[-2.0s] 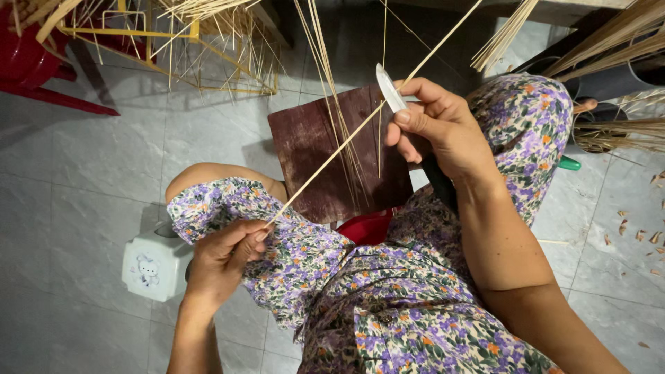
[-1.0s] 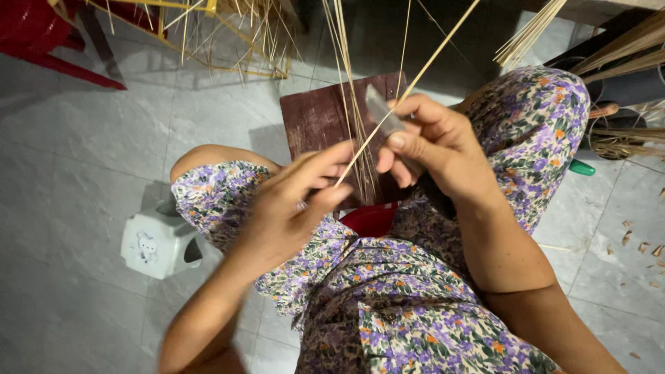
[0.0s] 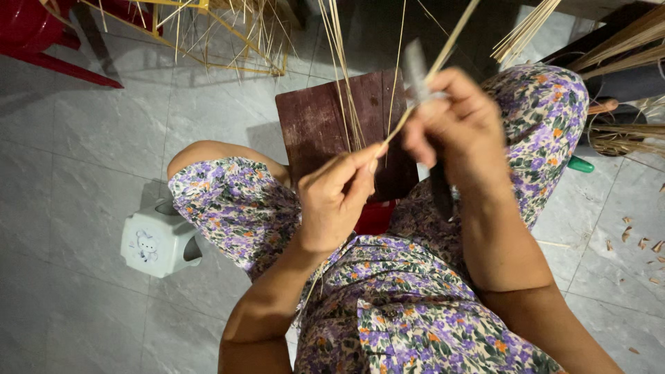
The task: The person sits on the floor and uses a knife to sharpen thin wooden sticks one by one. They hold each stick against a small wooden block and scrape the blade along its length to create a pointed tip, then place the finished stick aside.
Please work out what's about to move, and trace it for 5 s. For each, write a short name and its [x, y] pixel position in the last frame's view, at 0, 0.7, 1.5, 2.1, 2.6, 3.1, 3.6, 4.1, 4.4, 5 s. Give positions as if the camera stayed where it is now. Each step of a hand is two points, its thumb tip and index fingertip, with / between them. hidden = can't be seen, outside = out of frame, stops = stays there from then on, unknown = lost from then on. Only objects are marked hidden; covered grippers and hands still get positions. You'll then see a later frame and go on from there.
knife with black handle: [420, 91] [385, 135] [387, 129] [388, 136] [374, 140] [378, 136] [395, 119] [405, 112] [416, 105] [457, 79]
thin wooden stick: [390, 138] [372, 142] [380, 145] [373, 139] [365, 148] [373, 151] [378, 149] [362, 160] [352, 171] [337, 184]
left hand: [372, 160]/[378, 138] [363, 159]/[370, 138] [368, 168]/[371, 146] [369, 151]/[371, 133] [362, 152]/[362, 141] [366, 159]/[369, 141] [368, 168]/[372, 149] [344, 177]/[353, 160] [333, 191]/[341, 174] [315, 206]/[321, 192]
right hand: [418, 110]/[414, 98] [393, 144]/[387, 125] [396, 136]/[392, 131] [397, 145]/[386, 118] [383, 148]/[376, 131] [389, 143]/[383, 138] [408, 132]/[400, 119] [412, 121]/[408, 107] [422, 113]/[419, 99] [459, 85]/[455, 83]

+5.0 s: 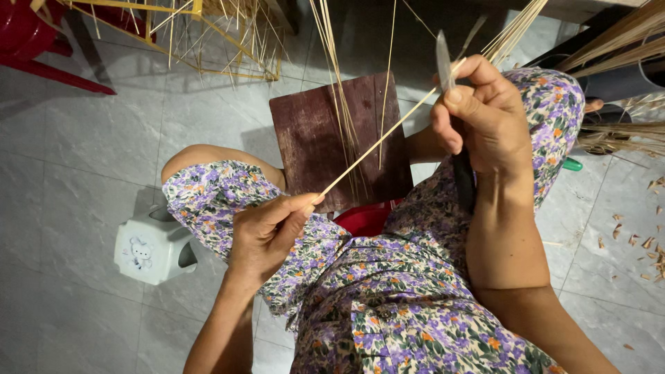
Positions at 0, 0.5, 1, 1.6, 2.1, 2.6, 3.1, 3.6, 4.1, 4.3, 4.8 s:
knife with black handle: [448, 81] [520, 48] [445, 91] [384, 127] [526, 43] [374, 131] [422, 86] [572, 58] [400, 172] [409, 153] [415, 154]
thin wooden stick: [332, 186] [304, 180] [345, 152] [347, 163] [316, 178] [357, 136] [356, 139] [337, 144] [380, 178] [374, 176] [396, 165]
left hand: [311, 209]/[317, 194] [290, 204]/[296, 190] [338, 167]/[345, 153] [337, 175]/[348, 173] [305, 192]/[314, 185] [349, 144]/[350, 131] [343, 150]/[347, 140] [328, 161]/[333, 150] [376, 184]/[377, 181] [363, 189]/[368, 181] [356, 203]/[361, 197]
right hand: [450, 87]/[446, 85] [525, 51]/[516, 47] [449, 108]/[435, 49] [389, 135]/[378, 120] [519, 49]/[515, 36] [378, 138]/[364, 114] [424, 98]/[415, 87] [565, 70]/[560, 66] [399, 181]/[385, 158] [409, 161]/[398, 146] [415, 163]/[401, 150]

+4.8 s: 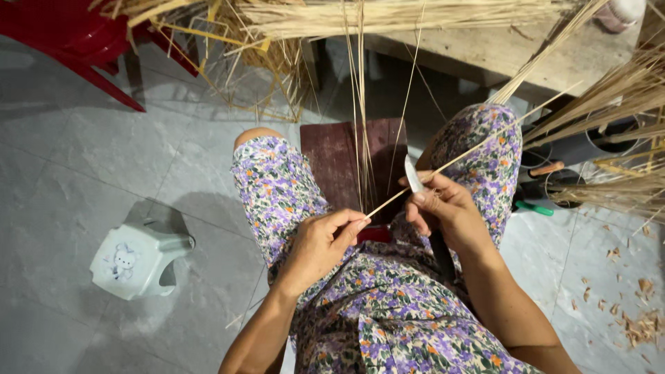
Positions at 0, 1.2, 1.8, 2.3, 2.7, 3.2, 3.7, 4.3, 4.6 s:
knife with black handle: [417, 186] [416, 195] [424, 193] [422, 190] [441, 176] [447, 169] [444, 165] [397, 209] [398, 206]
thin wooden stick: [400, 193] [448, 166] [466, 158] [466, 152] [461, 159] [428, 179] [412, 177] [404, 175] [406, 177]
left hand: [362, 222]/[366, 219] [277, 199]/[273, 183] [174, 267]/[105, 274] [191, 283]/[88, 289] [188, 212]/[46, 159] [340, 239]/[349, 227] [365, 227]/[370, 219] [373, 214]/[375, 208] [374, 217]/[376, 213]
right hand: [417, 193]/[404, 182] [416, 200]/[404, 188] [424, 200]/[413, 186] [421, 197]/[411, 184] [441, 185]/[432, 169] [446, 176]/[436, 163] [440, 174]/[434, 148] [400, 216]/[390, 188] [403, 214]/[394, 191]

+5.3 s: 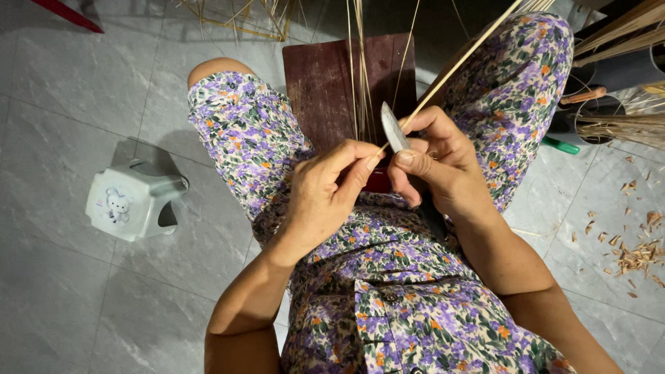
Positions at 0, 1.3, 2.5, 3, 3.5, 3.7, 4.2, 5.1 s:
knife with black handle: [400, 144] [443, 110] [640, 70] [576, 94] [412, 136] [397, 145] [395, 147] [406, 143]
thin wooden stick: [410, 118] [424, 117] [390, 127] [398, 96] [419, 120] [412, 128] [411, 130] [420, 128]
left hand: [375, 157]/[376, 151] [344, 173]/[348, 168] [320, 172]/[324, 165] [350, 151]/[352, 149] [364, 158]/[369, 149] [372, 155]/[378, 144] [375, 159]/[379, 148] [356, 167]/[356, 163]
right hand: [405, 152]/[401, 130] [447, 116]/[443, 104] [643, 67]/[650, 52] [576, 92]/[576, 76] [416, 144]/[409, 116] [401, 155]/[394, 133] [402, 155]/[394, 139] [414, 148]/[410, 135]

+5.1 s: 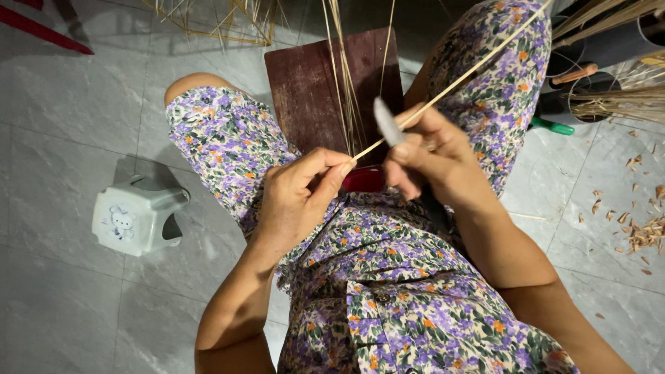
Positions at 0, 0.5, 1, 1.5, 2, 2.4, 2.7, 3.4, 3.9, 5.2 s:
knife with black handle: [395, 138] [498, 69] [449, 90] [392, 119] [414, 114] [381, 136] [415, 105] [403, 120] [441, 91] [377, 131]
thin wooden stick: [407, 122] [415, 122] [406, 107] [399, 110] [398, 112] [391, 117] [394, 117] [388, 123] [391, 121] [386, 118]
left hand: [346, 166]/[347, 162] [314, 179]/[315, 178] [340, 152]/[346, 144] [344, 153]/[346, 152] [347, 150]/[350, 146] [351, 151]/[352, 149] [344, 158]/[345, 157] [340, 160]/[340, 160] [344, 160]/[343, 152] [359, 150]/[359, 140]
right hand: [403, 142]/[398, 129] [496, 79]/[488, 76] [446, 99]/[444, 78] [398, 128]/[392, 113] [410, 124]/[407, 103] [388, 144]/[379, 127] [417, 115]/[412, 108] [407, 131]/[403, 116] [442, 103]/[442, 94] [383, 140]/[376, 123]

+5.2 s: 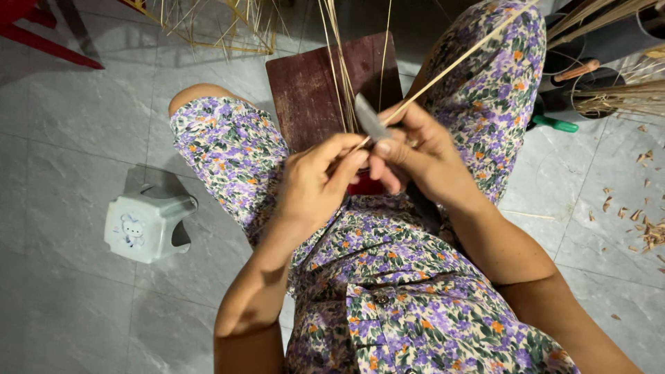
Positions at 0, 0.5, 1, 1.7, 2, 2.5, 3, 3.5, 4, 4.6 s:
knife with black handle: [378, 134] [383, 139] [383, 134] [407, 127] [424, 116] [472, 95] [453, 91] [381, 135] [471, 84] [398, 123]
thin wooden stick: [387, 122] [372, 144] [369, 147] [377, 151] [381, 151] [385, 150] [388, 132] [367, 144] [355, 170] [366, 150]
left hand: [360, 154]/[361, 144] [357, 159]/[357, 159] [352, 164]/[357, 156] [345, 177]/[349, 179] [341, 184]/[345, 183] [322, 193]/[329, 192] [317, 188]/[321, 176] [357, 152]/[362, 151] [343, 178]/[348, 180] [356, 163]/[364, 157]
right hand: [384, 143]/[377, 127] [391, 146]/[381, 134] [389, 144]/[385, 136] [412, 133]/[407, 127] [429, 125]/[419, 121] [481, 82]/[473, 82] [456, 98]/[450, 93] [390, 139]/[381, 128] [476, 97]/[467, 92] [403, 135]/[390, 115]

